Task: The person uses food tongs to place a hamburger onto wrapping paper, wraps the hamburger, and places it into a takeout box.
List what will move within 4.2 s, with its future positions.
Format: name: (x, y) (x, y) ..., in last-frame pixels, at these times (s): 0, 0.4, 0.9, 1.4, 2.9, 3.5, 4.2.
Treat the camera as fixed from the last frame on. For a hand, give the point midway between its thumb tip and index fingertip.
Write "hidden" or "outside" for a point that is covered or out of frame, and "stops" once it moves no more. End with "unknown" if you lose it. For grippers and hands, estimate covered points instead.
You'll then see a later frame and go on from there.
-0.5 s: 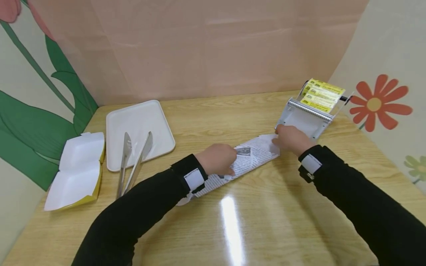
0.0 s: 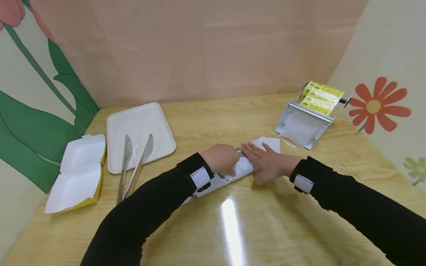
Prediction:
hamburger wrapped in newsprint-pattern paper: (237, 167) (239, 166) (241, 168) (241, 167) (226, 178) stops
right hand: (258, 161) (254, 164) (251, 168) (255, 163) (253, 170) (246, 170) (247, 169)

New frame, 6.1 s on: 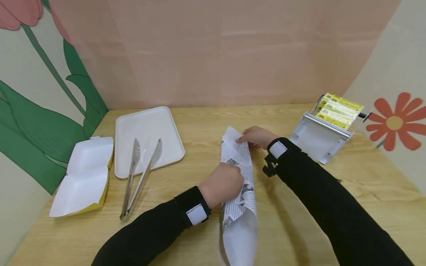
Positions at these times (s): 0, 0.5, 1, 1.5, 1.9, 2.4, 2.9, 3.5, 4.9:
hamburger wrapped in newsprint-pattern paper: (241, 185) (241, 184) (241, 183) (240, 187) (240, 192) (239, 199) (237, 203) (236, 202) (242, 205)
left hand: (245, 184) (245, 185) (247, 185) (248, 184) (248, 184) (247, 181) (247, 183) (244, 183) (247, 195)
right hand: (249, 142) (250, 149) (250, 146) (251, 154) (252, 162) (253, 173) (255, 185) (256, 192) (259, 185)

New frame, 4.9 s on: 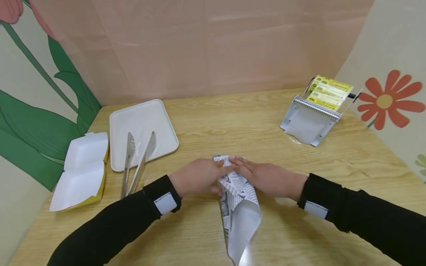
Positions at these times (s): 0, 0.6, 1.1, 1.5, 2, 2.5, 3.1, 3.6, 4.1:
hamburger wrapped in newsprint-pattern paper: (236, 191) (236, 193) (232, 193) (232, 189) (231, 185) (233, 186) (232, 174) (231, 167) (233, 167)
left hand: (239, 181) (240, 177) (235, 184) (232, 189) (236, 176) (240, 181) (237, 178) (238, 171) (233, 176)
right hand: (251, 171) (253, 181) (253, 183) (254, 182) (256, 179) (256, 181) (255, 176) (254, 170) (250, 169)

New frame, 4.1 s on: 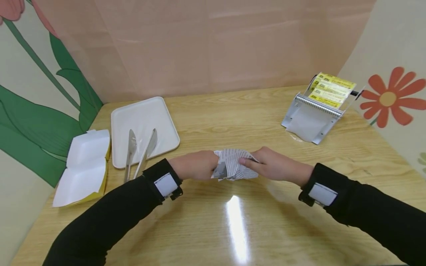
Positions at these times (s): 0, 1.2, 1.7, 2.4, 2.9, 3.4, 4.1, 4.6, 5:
left hand: (234, 174) (228, 177) (229, 173) (232, 169) (232, 159) (234, 160) (241, 162) stops
right hand: (251, 167) (249, 168) (257, 161) (259, 160) (261, 159) (259, 156) (253, 160) (253, 160) (249, 161)

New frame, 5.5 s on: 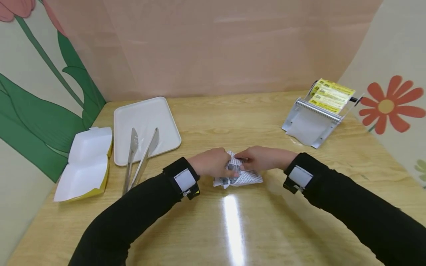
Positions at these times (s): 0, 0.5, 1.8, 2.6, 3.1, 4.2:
hamburger wrapped in newsprint-pattern paper: (237, 171) (238, 178) (232, 170) (226, 172) (221, 167) (228, 165)
left hand: (244, 173) (246, 174) (241, 170) (235, 169) (223, 160) (237, 162)
right hand: (248, 163) (248, 167) (247, 170) (240, 174) (239, 171) (241, 166)

